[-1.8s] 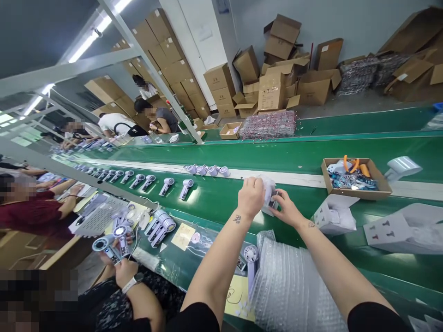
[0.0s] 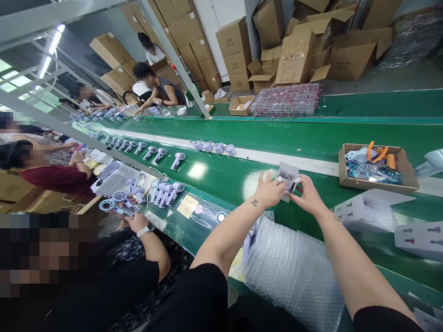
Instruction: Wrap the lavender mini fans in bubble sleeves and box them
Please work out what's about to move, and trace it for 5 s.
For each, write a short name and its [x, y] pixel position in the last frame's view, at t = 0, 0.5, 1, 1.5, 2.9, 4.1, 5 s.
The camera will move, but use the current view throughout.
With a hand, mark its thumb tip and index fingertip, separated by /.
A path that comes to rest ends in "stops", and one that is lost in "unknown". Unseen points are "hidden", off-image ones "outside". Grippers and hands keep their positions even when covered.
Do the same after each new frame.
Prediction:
bubble-wrapped lavender mini fan: [282, 184] [307, 179] [307, 179] [307, 179] [307, 179] [307, 179] hidden
white fan box: [287, 183] [307, 181] stops
light blue mini fan: hidden [222, 223] [220, 235] [267, 299] outside hidden hidden
left hand: [289, 190]/[292, 182] [232, 223]/[224, 223] [226, 242]/[221, 236] [255, 306]/[255, 295] outside unknown
right hand: [288, 193]/[293, 181] [291, 202]/[302, 189] [239, 251]/[244, 246] [262, 292]/[274, 278] outside unknown

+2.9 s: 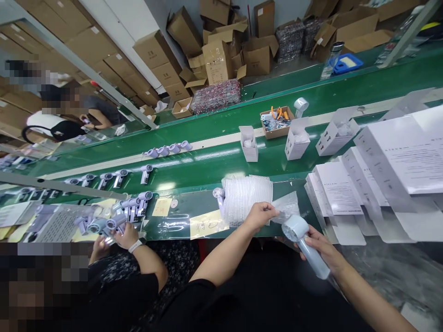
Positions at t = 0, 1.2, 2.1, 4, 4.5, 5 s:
light blue mini fan: [305, 244] outside outside hidden hidden hidden
bubble sleeve: [285, 207] outside outside hidden hidden hidden
left hand: [280, 214]/[277, 214] outside outside unknown
right hand: [305, 238]/[297, 226] outside outside unknown

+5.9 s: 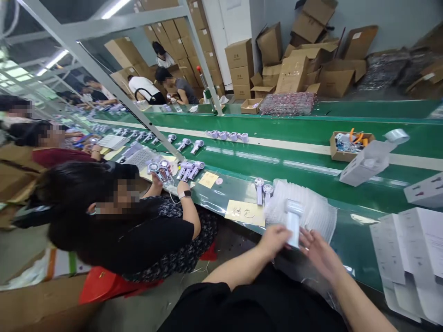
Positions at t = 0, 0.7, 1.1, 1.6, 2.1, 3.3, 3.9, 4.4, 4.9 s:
light blue mini fan: [293, 222] [357, 285] [356, 267] [374, 312] outside hidden hidden hidden hidden
bubble sleeve: hidden [323, 223] [337, 229] [362, 257] outside hidden hidden hidden hidden
left hand: [288, 229]/[289, 233] [317, 239]/[315, 239] [327, 232]/[331, 236] [342, 267]/[346, 275] outside unknown
right hand: [309, 232]/[304, 231] [354, 279]/[350, 274] [350, 259]/[346, 255] [364, 292]/[359, 282] outside unknown

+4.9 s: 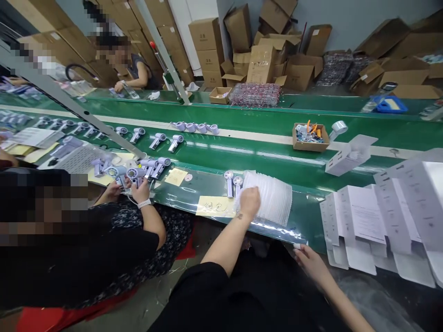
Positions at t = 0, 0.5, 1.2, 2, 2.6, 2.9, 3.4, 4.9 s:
lavender mini fan: [229, 183] [224, 179] [310, 251] [305, 236] [316, 236] [314, 242] [312, 239] [300, 182]
bubble sleeve: hidden hidden [282, 198] [303, 199] [316, 194] [299, 207] [315, 238] [296, 176]
white fan box: hidden hidden [335, 211] [335, 211] [335, 211] [335, 211] [335, 211] [308, 194]
left hand: [255, 196]/[255, 196] [233, 185]/[231, 189] [277, 216]/[277, 217] [294, 209]/[294, 210] [296, 217]/[298, 218] [307, 230]/[309, 231] [305, 227]/[306, 227] [289, 171]/[285, 169]
right hand: [293, 249]/[291, 249] [285, 232]/[283, 233] [311, 243]/[310, 240] [306, 224]/[304, 217] [317, 222]/[318, 223] [310, 227]/[310, 229] [331, 243]/[335, 249] [302, 203]/[309, 197]

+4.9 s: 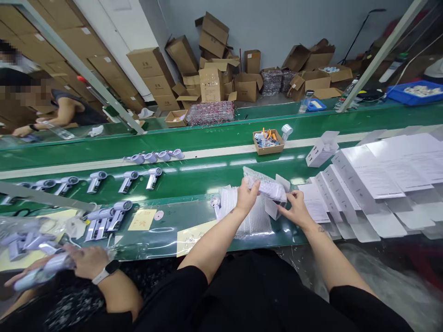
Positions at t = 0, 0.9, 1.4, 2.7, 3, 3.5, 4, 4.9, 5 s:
lavender mini fan: [270, 189] [277, 181] [265, 159] hidden hidden hidden hidden hidden hidden
bubble sleeve: [264, 185] [277, 179] [264, 158] hidden hidden hidden hidden hidden hidden
white fan box: [279, 197] [277, 180] [261, 159] [279, 157] stops
lavender mini fan: hidden [206, 201] [201, 201] [295, 247] [288, 227] [287, 233] [289, 231] [263, 219] [261, 219]
bubble sleeve: hidden hidden hidden [265, 208] [269, 206] [268, 205] [271, 205] [266, 219] [264, 219]
left hand: [257, 183]/[254, 180] [256, 200]/[257, 198] [212, 208]/[208, 212] [265, 229]/[266, 230] [271, 221]/[270, 220] [263, 224]/[268, 225] [275, 228]/[278, 225] [256, 208]/[254, 212] [253, 207]/[251, 210]
right hand: [278, 207]/[281, 199] [279, 189]/[283, 179] [269, 162]/[267, 155] [294, 242]/[294, 243] [286, 225]/[283, 222] [280, 224]/[279, 219] [284, 220]/[288, 222] [302, 224]/[314, 227] [303, 224]/[313, 228]

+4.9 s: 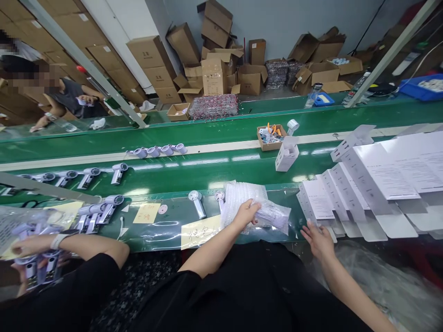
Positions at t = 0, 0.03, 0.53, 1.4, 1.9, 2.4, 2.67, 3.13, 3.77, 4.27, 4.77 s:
lavender mini fan: [270, 217] [267, 216] [252, 194] [283, 196] hidden hidden hidden hidden hidden hidden hidden
bubble sleeve: [271, 217] [270, 216] [253, 191] [280, 195] hidden hidden hidden hidden hidden hidden hidden
white fan box: [307, 208] [307, 209] [286, 203] [281, 191] [270, 172] [261, 156] stops
light blue mini fan: [197, 203] [197, 203] [197, 203] [197, 203] [197, 202] [222, 199] [274, 204] [302, 268] [306, 255] [312, 250] [329, 313]
bubble sleeve: hidden hidden hidden hidden [262, 204] [262, 204] [262, 204] [275, 203] [288, 195] [322, 208] [355, 262]
left hand: [262, 205]/[260, 208] [259, 204]/[257, 207] [238, 190]/[237, 194] [285, 207]/[278, 200] [208, 204]/[196, 207] [226, 206]/[227, 208] [267, 221]/[266, 223] [275, 222]/[276, 221] [281, 215]/[281, 216] [294, 224]/[296, 227] [328, 295]/[331, 302]
right hand: [309, 223]/[321, 225] [309, 223]/[319, 227] [292, 219]/[290, 214] [272, 208]/[279, 197] unknown

